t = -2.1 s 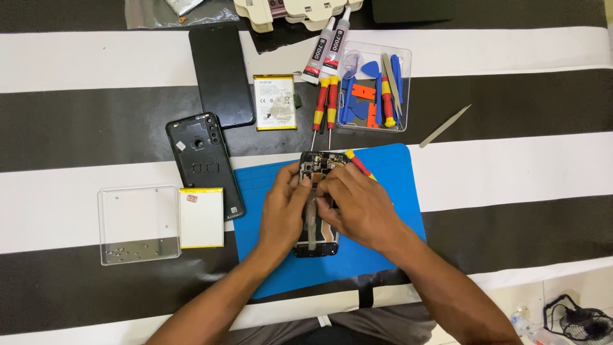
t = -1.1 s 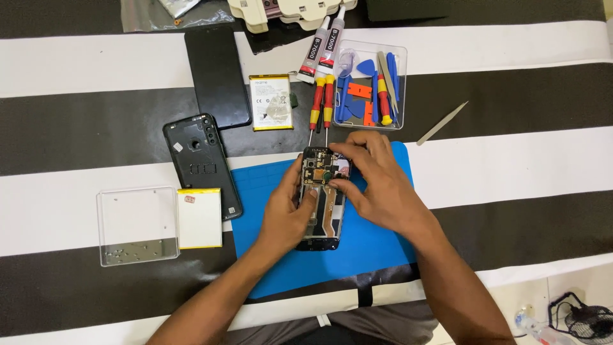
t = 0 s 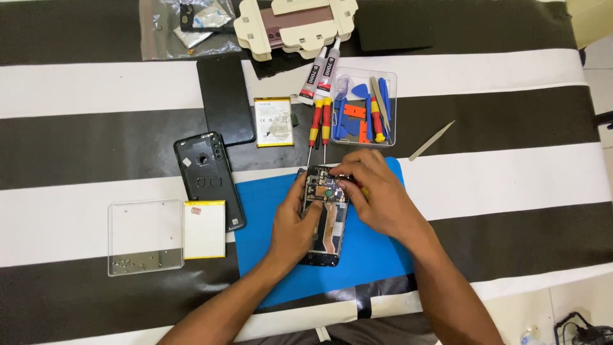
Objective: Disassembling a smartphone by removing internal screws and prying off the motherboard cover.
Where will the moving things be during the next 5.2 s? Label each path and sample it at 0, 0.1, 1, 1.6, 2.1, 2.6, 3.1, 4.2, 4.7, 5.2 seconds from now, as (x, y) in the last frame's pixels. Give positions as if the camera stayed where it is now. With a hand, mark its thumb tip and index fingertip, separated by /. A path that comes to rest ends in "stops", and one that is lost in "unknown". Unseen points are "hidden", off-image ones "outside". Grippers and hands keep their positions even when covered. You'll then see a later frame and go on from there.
opened smartphone chassis: (323, 216) (323, 216) (324, 218) (323, 219) (323, 219) (323, 220) (326, 220) (326, 215) (323, 217) (320, 231)
phone motherboard: (327, 185) (326, 185) (325, 188) (325, 190) (324, 193) (323, 196) (331, 186) (330, 181) (340, 184) (343, 215)
left hand: (319, 204)/(311, 170) (320, 203)/(311, 169) (319, 207)/(312, 170) (321, 206)/(312, 170) (319, 206)/(310, 167) (325, 208)/(315, 169) (325, 210)/(313, 164) (316, 206)/(312, 179) (317, 202)/(324, 173) (311, 220)/(332, 195)
right hand: (341, 182)/(333, 173) (340, 181)/(330, 167) (336, 176)/(331, 169) (320, 171)/(315, 178) (323, 181)/(310, 186) (325, 187)/(309, 189) (342, 188)/(319, 170) (336, 176)/(324, 157) (349, 184)/(345, 159) (352, 218)/(353, 190)

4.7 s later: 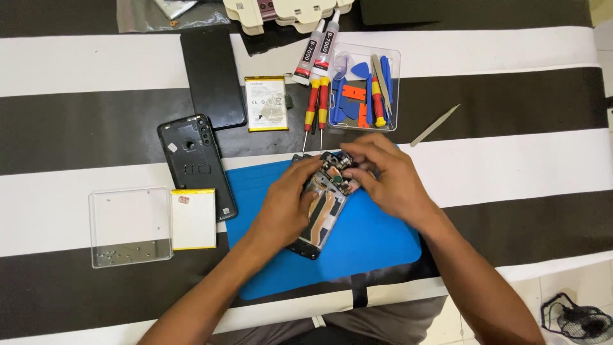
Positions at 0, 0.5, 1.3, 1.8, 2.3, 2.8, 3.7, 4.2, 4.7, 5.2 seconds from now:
opened smartphone chassis: (319, 206) (315, 221) (308, 221) (304, 223) stops
phone motherboard: (337, 172) (339, 205) (340, 216) (336, 218) (338, 218) (337, 218) (337, 218) (337, 220) stops
left hand: (313, 191)/(320, 160) (306, 209)/(328, 183) (316, 223)/(328, 203) (308, 220)/(328, 216) (304, 217)/(325, 222) (306, 219)/(326, 223) (305, 223)/(317, 227) stops
right hand: (347, 172)/(343, 146) (349, 207)/(350, 178) (351, 240)/(339, 196) (346, 242)/(342, 200) (348, 241)/(346, 200) (349, 242)/(345, 200) (350, 236)/(339, 203) (334, 240)/(330, 201) (336, 238)/(325, 206) (335, 242)/(324, 223)

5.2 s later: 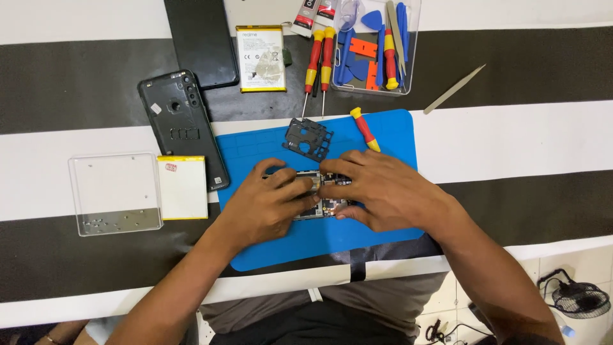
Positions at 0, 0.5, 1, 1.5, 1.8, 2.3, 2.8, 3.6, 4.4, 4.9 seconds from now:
phone motherboard: (333, 196) (333, 197) (337, 195) (337, 195) (339, 196) (338, 194) (339, 193) (340, 195) (341, 200) (348, 203)
left hand: (307, 198)/(311, 202) (307, 199)/(306, 203) (304, 198)/(315, 202) (310, 208)/(315, 203) (308, 212)/(320, 206) (303, 209)/(319, 205) (309, 211)/(319, 207) (314, 214)/(328, 199) (314, 206)/(326, 179) (308, 205)/(324, 182)
right hand: (334, 218)/(324, 197) (336, 218)/(328, 196) (350, 213)/(334, 183) (363, 183)/(351, 165) (352, 221)/(350, 169) (351, 218)/(343, 176) (343, 219)/(336, 176) (345, 220)/(340, 174) (347, 226)/(344, 179) (348, 230)/(346, 183)

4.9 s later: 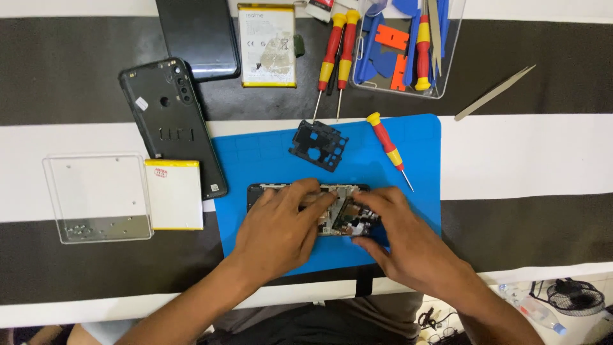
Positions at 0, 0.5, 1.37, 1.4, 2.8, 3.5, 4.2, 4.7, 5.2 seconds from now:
left hand: (314, 216)/(333, 192) (315, 216)/(333, 197) (317, 213)/(331, 194) (317, 213)/(331, 194) (316, 221)/(340, 206) (316, 222)/(330, 217) (314, 224)/(333, 215) stops
right hand: (355, 243)/(357, 193) (361, 244)/(369, 186) (362, 240)/(378, 213) (363, 240)/(379, 216) (370, 241)/(372, 186) (371, 241)/(358, 188) (371, 247)/(366, 194) (364, 240)/(365, 198) (360, 236)/(362, 195)

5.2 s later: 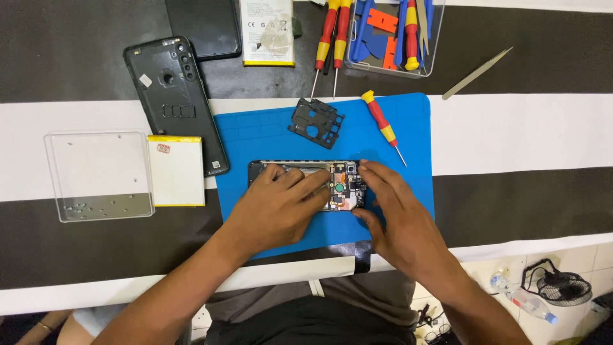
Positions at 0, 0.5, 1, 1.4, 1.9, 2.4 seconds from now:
left hand: (311, 202)/(334, 192) (311, 203)/(332, 193) (312, 207)/(340, 191) (316, 208)/(342, 196) (316, 203)/(345, 198) (314, 203)/(345, 204)
right hand: (358, 210)/(358, 167) (359, 212)/(360, 161) (377, 208)/(375, 183) (359, 212)/(358, 202) (362, 211)/(357, 202) (369, 214)/(358, 209)

